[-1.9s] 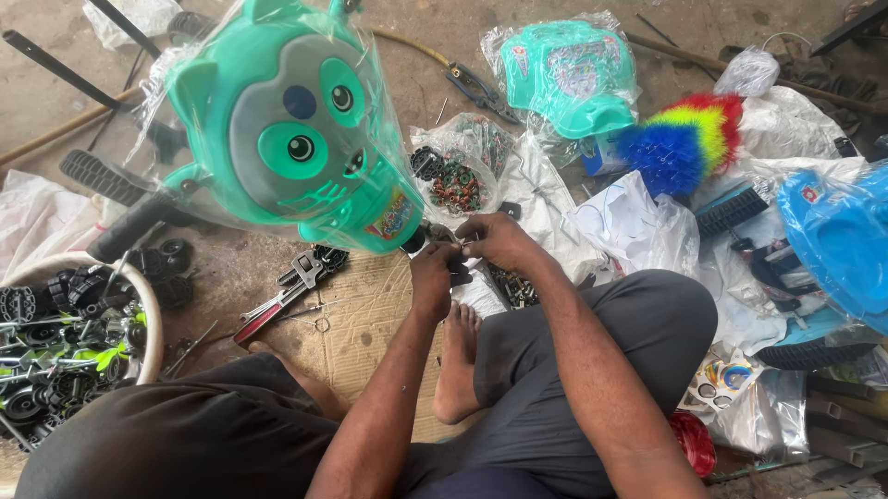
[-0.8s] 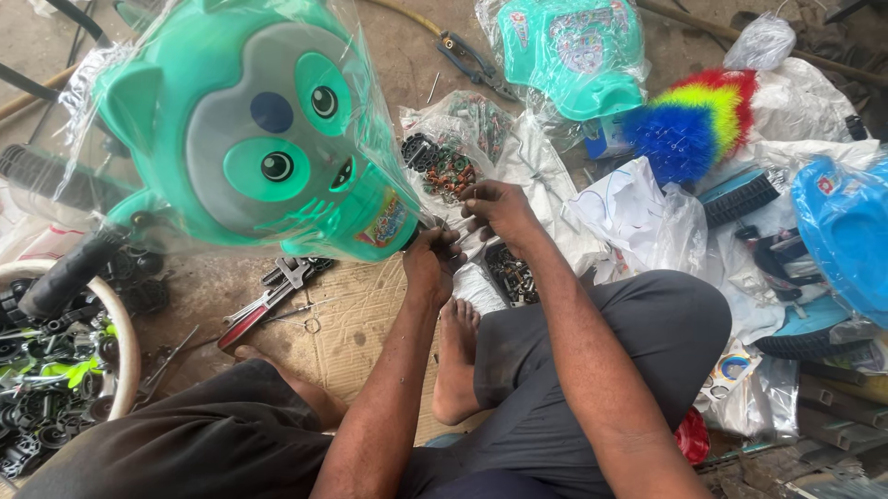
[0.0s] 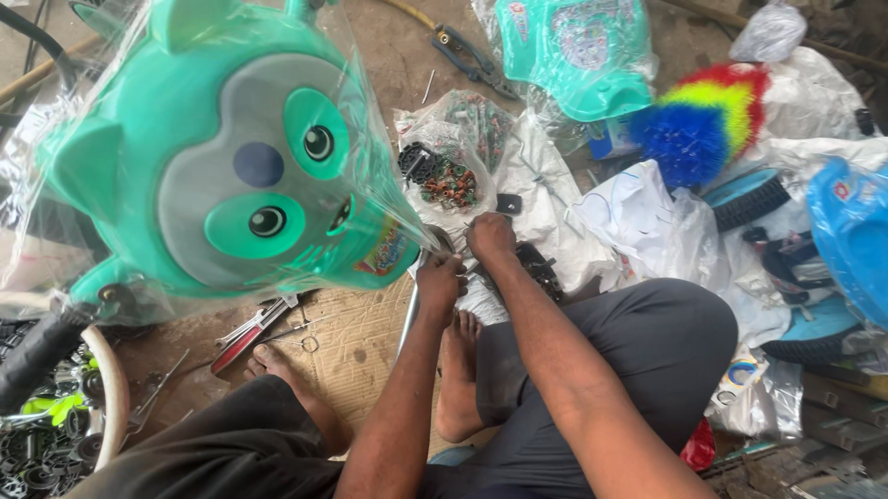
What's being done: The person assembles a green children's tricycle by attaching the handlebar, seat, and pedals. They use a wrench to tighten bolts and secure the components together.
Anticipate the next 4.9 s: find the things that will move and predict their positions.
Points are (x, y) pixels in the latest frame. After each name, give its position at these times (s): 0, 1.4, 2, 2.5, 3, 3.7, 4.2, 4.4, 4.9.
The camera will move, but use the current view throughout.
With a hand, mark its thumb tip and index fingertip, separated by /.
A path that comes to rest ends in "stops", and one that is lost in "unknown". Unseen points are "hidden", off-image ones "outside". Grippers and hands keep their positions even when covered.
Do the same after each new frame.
clear plastic bag of colored screws: (451, 169) (451, 169) (451, 169) (451, 169) (451, 169) (451, 169) (470, 175) stops
left hand: (458, 254)/(461, 257) (490, 242)/(492, 241) (469, 244)/(470, 236) (490, 246)/(487, 236) (471, 255)/(464, 251) stops
right hand: (476, 224)/(480, 224) (499, 250)/(501, 244) (479, 242)/(479, 236) (488, 229)/(488, 234) (450, 187)/(445, 179) (461, 192)/(446, 172) (475, 190)/(474, 188) (468, 195)/(465, 188) (470, 203)/(460, 190)

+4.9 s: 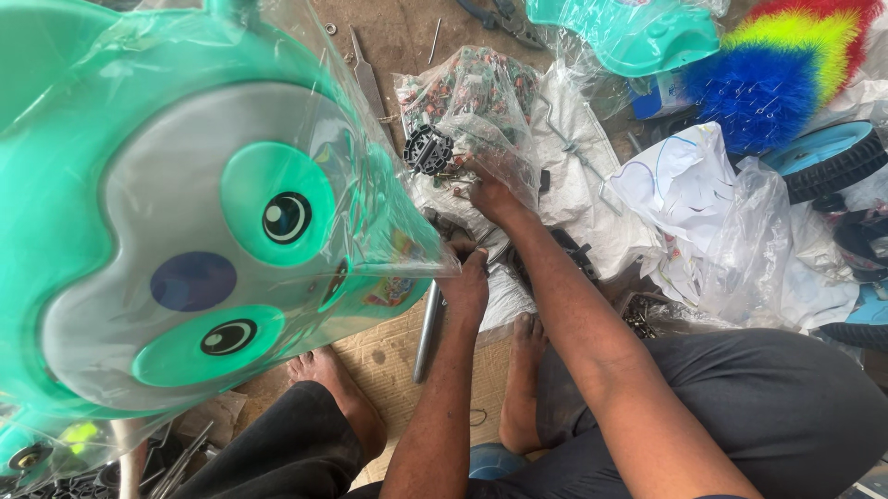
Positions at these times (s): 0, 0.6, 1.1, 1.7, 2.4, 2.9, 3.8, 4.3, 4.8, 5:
clear plastic bag of colored screws: (479, 146) (478, 143) (478, 144) (475, 158) (486, 126) (479, 142) (485, 159) (487, 158) (475, 165) (477, 166)
right hand: (480, 181)/(467, 165) (466, 182)/(460, 167) (466, 179)/(469, 177) (489, 241)/(484, 240) (471, 160)/(466, 136) (492, 178)/(483, 168) (511, 150)/(516, 145) (456, 218)/(432, 190) (463, 211)/(470, 180) (478, 205)/(476, 188)

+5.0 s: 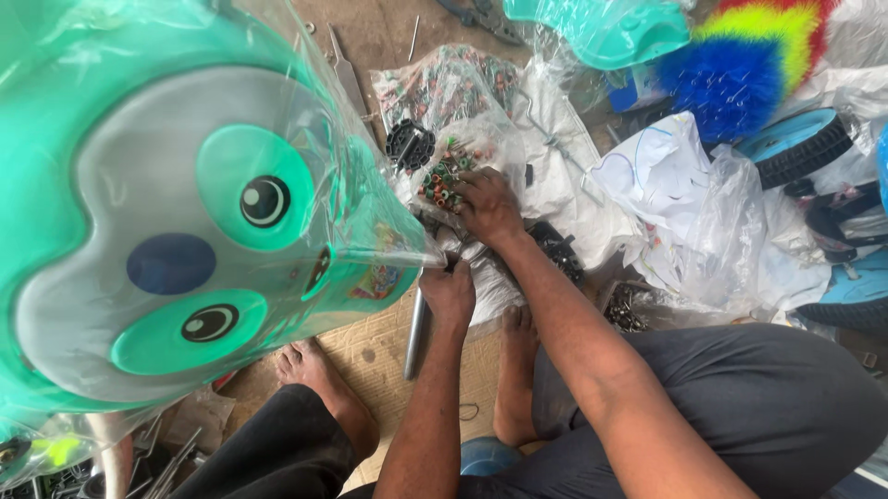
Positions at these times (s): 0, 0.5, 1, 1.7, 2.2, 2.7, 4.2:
left hand: (462, 259)/(460, 258) (462, 260)/(461, 258) (466, 256)/(461, 254) (464, 261)/(463, 258) (467, 258)/(464, 255) (472, 255)/(468, 253) (484, 245)/(477, 245)
right hand: (463, 200)/(460, 183) (478, 163)/(482, 147) (457, 146)/(456, 139) (479, 139)/(487, 159) (475, 149)/(476, 144) (468, 143)/(477, 138) (466, 247)/(462, 250)

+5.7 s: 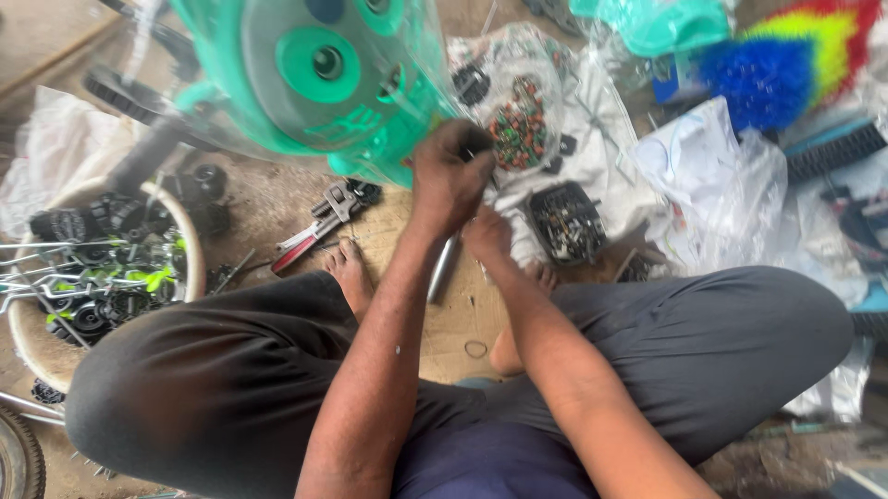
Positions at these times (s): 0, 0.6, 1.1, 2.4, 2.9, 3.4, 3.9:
green children's tricycle with animal face panel: (319, 76) (319, 76) (319, 76) (323, 51) (241, 39) (240, 58) (267, 21)
left hand: (488, 157)/(486, 149) (434, 182)/(432, 176) (415, 173)/(415, 164) (368, 121)/(357, 108) (232, 135)/(247, 96) (222, 155)/(247, 106) (217, 143)/(241, 84)
right hand: (468, 219)/(480, 214) (393, 221)/(395, 201) (430, 179)/(421, 157) (487, 105)/(486, 111) (434, 116)/(420, 126) (440, 123)/(417, 125) (458, 94)/(436, 84)

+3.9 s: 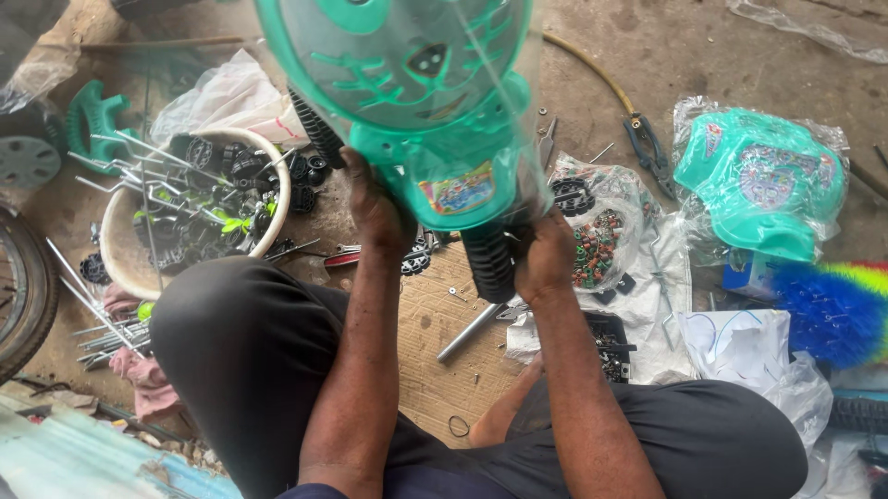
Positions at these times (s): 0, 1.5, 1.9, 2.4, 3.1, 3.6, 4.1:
green children's tricycle with animal face panel: (423, 97) (406, 85) (410, 90) (406, 90) (409, 93) (416, 97) (420, 99)
left hand: (343, 156)/(379, 124) (353, 167)/(406, 154) (361, 170)/(419, 170) (359, 168)/(415, 164) (338, 160)/(379, 135) (345, 169)/(381, 144) (351, 168)/(401, 161)
right hand: (535, 199)/(521, 184) (406, 170)/(416, 163) (412, 168)/(417, 165) (412, 170)/(416, 164) (418, 169)/(423, 166) (409, 173)/(417, 162) (403, 168)/(413, 167)

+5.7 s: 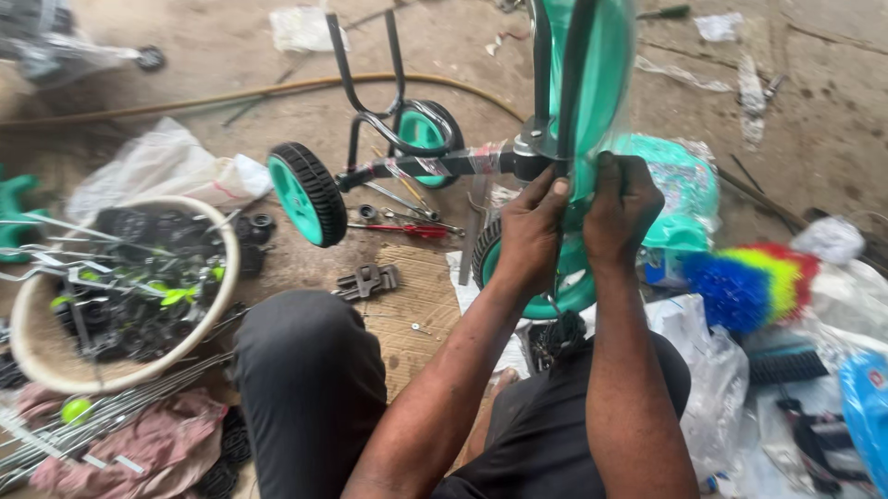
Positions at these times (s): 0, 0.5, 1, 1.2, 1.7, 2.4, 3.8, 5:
green children's tricycle with animal face panel: (534, 150) (556, 148) (585, 149) (582, 153) (576, 148) (569, 150) (569, 151) (560, 156)
left hand: (564, 186)/(570, 163) (609, 198)/(613, 183) (628, 199)/(630, 182) (626, 202)/(630, 186) (600, 194)/(616, 180) (595, 191)/(613, 183) (591, 194)/(606, 182) (572, 197)/(586, 178)
right hand: (609, 156)/(602, 170) (635, 180)/(629, 164) (652, 185)/(668, 169) (662, 172)/(674, 177) (649, 171)/(669, 157) (640, 168)/(656, 157) (638, 173)/(655, 160) (622, 177)/(639, 161)

